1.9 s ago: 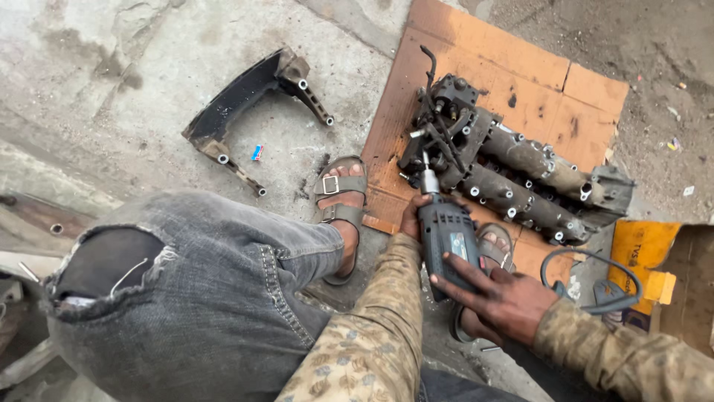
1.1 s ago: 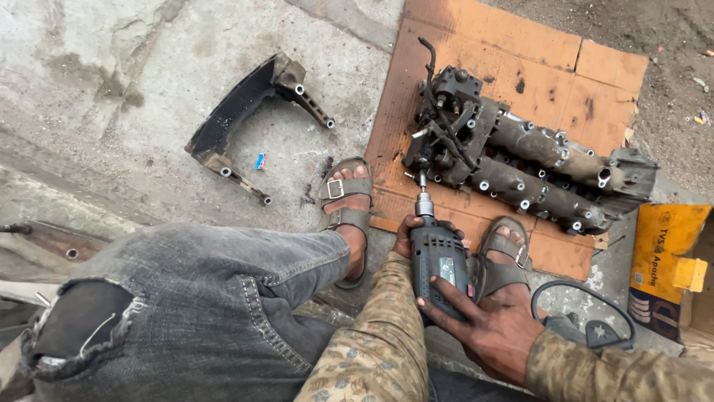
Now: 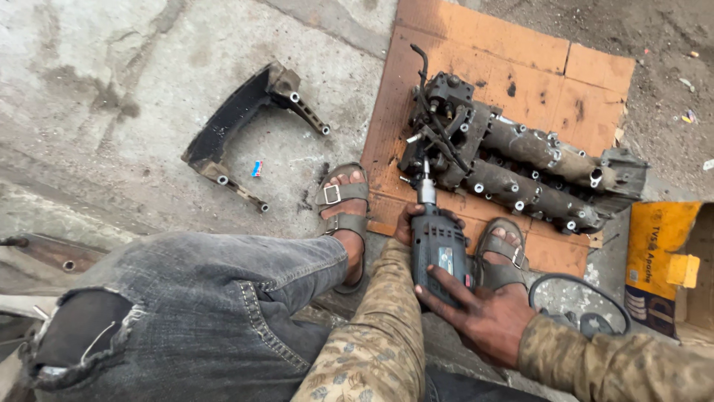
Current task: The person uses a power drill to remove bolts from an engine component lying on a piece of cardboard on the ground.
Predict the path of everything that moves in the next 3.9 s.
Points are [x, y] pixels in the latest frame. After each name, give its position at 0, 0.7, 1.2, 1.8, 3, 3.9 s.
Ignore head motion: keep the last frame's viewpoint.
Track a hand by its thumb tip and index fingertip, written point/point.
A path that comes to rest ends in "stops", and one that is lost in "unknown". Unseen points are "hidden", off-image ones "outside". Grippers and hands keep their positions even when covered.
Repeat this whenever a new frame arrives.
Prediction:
dark teal corded power drill: [438, 255] [440, 245] [468, 223] [467, 222] [500, 182] [506, 183]
left hand: [419, 204]/[456, 214] [420, 200]/[457, 209] [423, 178]/[468, 181] [431, 189]/[465, 187] [435, 165]/[485, 176] [440, 172]/[489, 182]
right hand: [472, 332]/[419, 287] [471, 330]/[428, 280] [515, 301]/[462, 245] [524, 290]/[489, 225] [560, 228]/[545, 164] [576, 231]/[554, 167]

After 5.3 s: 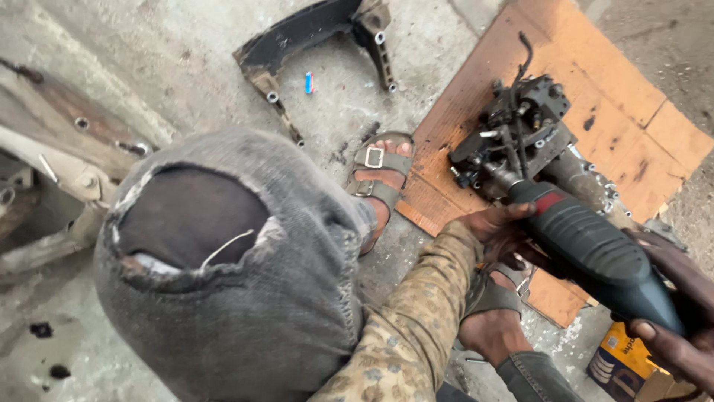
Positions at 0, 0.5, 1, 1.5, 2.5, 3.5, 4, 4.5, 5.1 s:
dark teal corded power drill: [580, 240] [533, 249] [498, 261] [496, 236] [507, 227] [446, 209] stops
left hand: [527, 204]/[556, 229] [504, 212]/[534, 228] [484, 215]/[532, 227] [486, 174]/[518, 192] [491, 174]/[512, 192] [454, 183]/[479, 228] [453, 179]/[481, 218] [442, 169]/[480, 222] [441, 171]/[476, 207]
right hand: [633, 316]/[639, 246] [564, 339]/[576, 267] [495, 347]/[490, 271] [495, 317]/[502, 230] [522, 293]/[541, 208] [396, 269]/[412, 202] [381, 264]/[400, 200] [383, 265]/[403, 196] [394, 270]/[412, 197]

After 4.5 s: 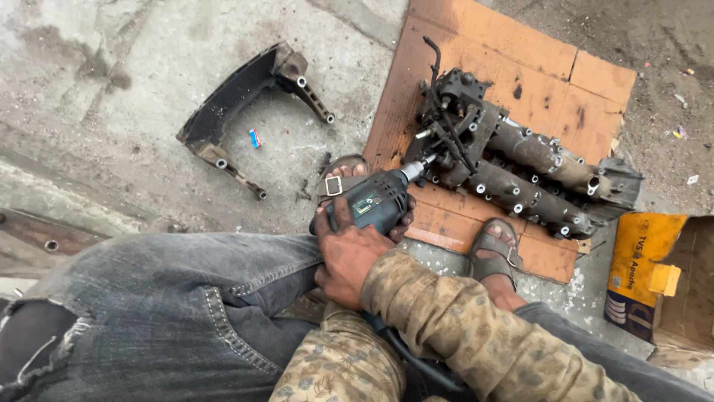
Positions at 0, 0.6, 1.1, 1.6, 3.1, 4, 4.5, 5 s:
dark teal corded power drill: [369, 204] [376, 206] [397, 216] [446, 224] [450, 227] [440, 218] [435, 215] [417, 232]
left hand: [363, 170]/[413, 202] [369, 171]/[413, 190] [388, 168]/[428, 184] [415, 176]/[433, 188] [411, 178]/[441, 192] [412, 165]/[435, 177] [404, 165]/[433, 176] [378, 176]/[431, 183]
right hand: [323, 275]/[324, 208] [333, 276]/[332, 206] [381, 302]/[356, 225] [485, 310]/[436, 247] [480, 305]/[453, 235] [458, 286]/[439, 216] [453, 280]/[429, 220] [465, 169]/[474, 128]

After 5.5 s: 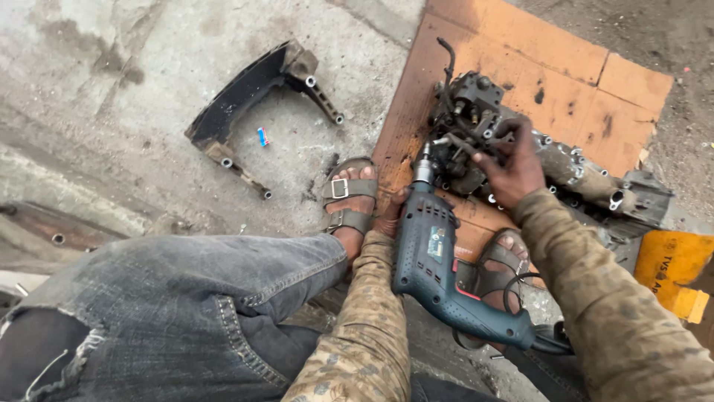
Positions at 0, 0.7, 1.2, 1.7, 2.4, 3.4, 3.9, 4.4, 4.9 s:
dark teal corded power drill: [428, 246] [407, 234] [394, 242] [397, 235] outside [599, 313] [593, 313] [588, 312] [598, 288]
left hand: [398, 189]/[445, 204] [405, 169]/[439, 199] [389, 179]/[428, 208] [372, 152]/[436, 181] outside [629, 282]/[605, 288] [616, 280]/[578, 287] [608, 273]/[574, 281] [574, 243]/[576, 260]
right hand: [477, 156]/[503, 131] [480, 161]/[503, 137] [483, 170]/[500, 142] [563, 264]/[542, 217] outside [585, 357]/[582, 343] [582, 348]/[579, 334] [580, 347]/[578, 335] [609, 328]/[651, 289]

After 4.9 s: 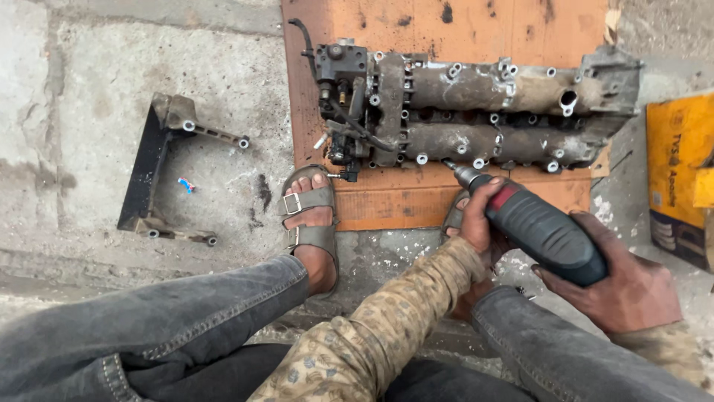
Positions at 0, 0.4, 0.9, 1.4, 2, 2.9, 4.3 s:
dark teal corded power drill: [535, 227] [509, 185] [536, 213] [519, 213] [496, 221] [498, 214] [463, 216]
left hand: [498, 182]/[520, 194] [446, 164]/[515, 158] [460, 181]/[503, 180] [478, 178]/[478, 196] [447, 177]/[494, 181] [451, 173]/[472, 180] [412, 184]/[464, 175]
right hand: [546, 273]/[593, 212] [533, 231]/[529, 148] [543, 271]/[566, 193] [521, 257]/[563, 209] [508, 272]/[526, 212] [504, 259]/[541, 208] [508, 271]/[487, 205]

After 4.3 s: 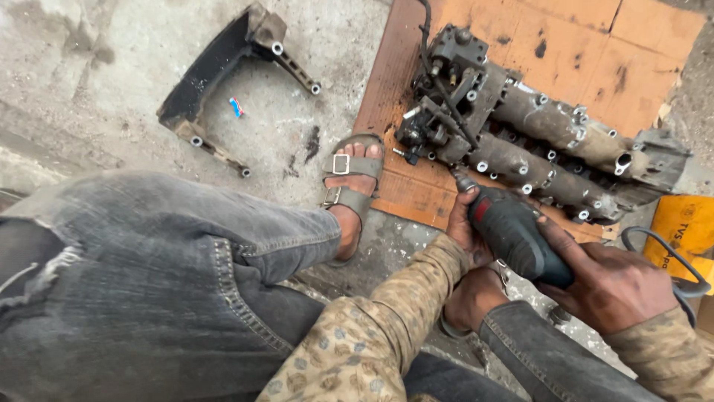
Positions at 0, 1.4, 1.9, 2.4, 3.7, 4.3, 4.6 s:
dark teal corded power drill: [511, 232] [491, 230] [490, 233] [492, 233] [501, 229] [482, 228] [460, 223]
left hand: [469, 188]/[516, 197] [458, 188]/[497, 184] [440, 193]/[495, 187] [443, 191]/[493, 185] [445, 190]/[504, 180] [425, 192]/[493, 179] [409, 188]/[474, 170]
right hand: [544, 292]/[547, 227] [528, 287]/[523, 222] [539, 276]/[501, 227] [537, 284]/[510, 227] [556, 274]/[519, 224] [532, 265]/[480, 229] [501, 263]/[451, 223]

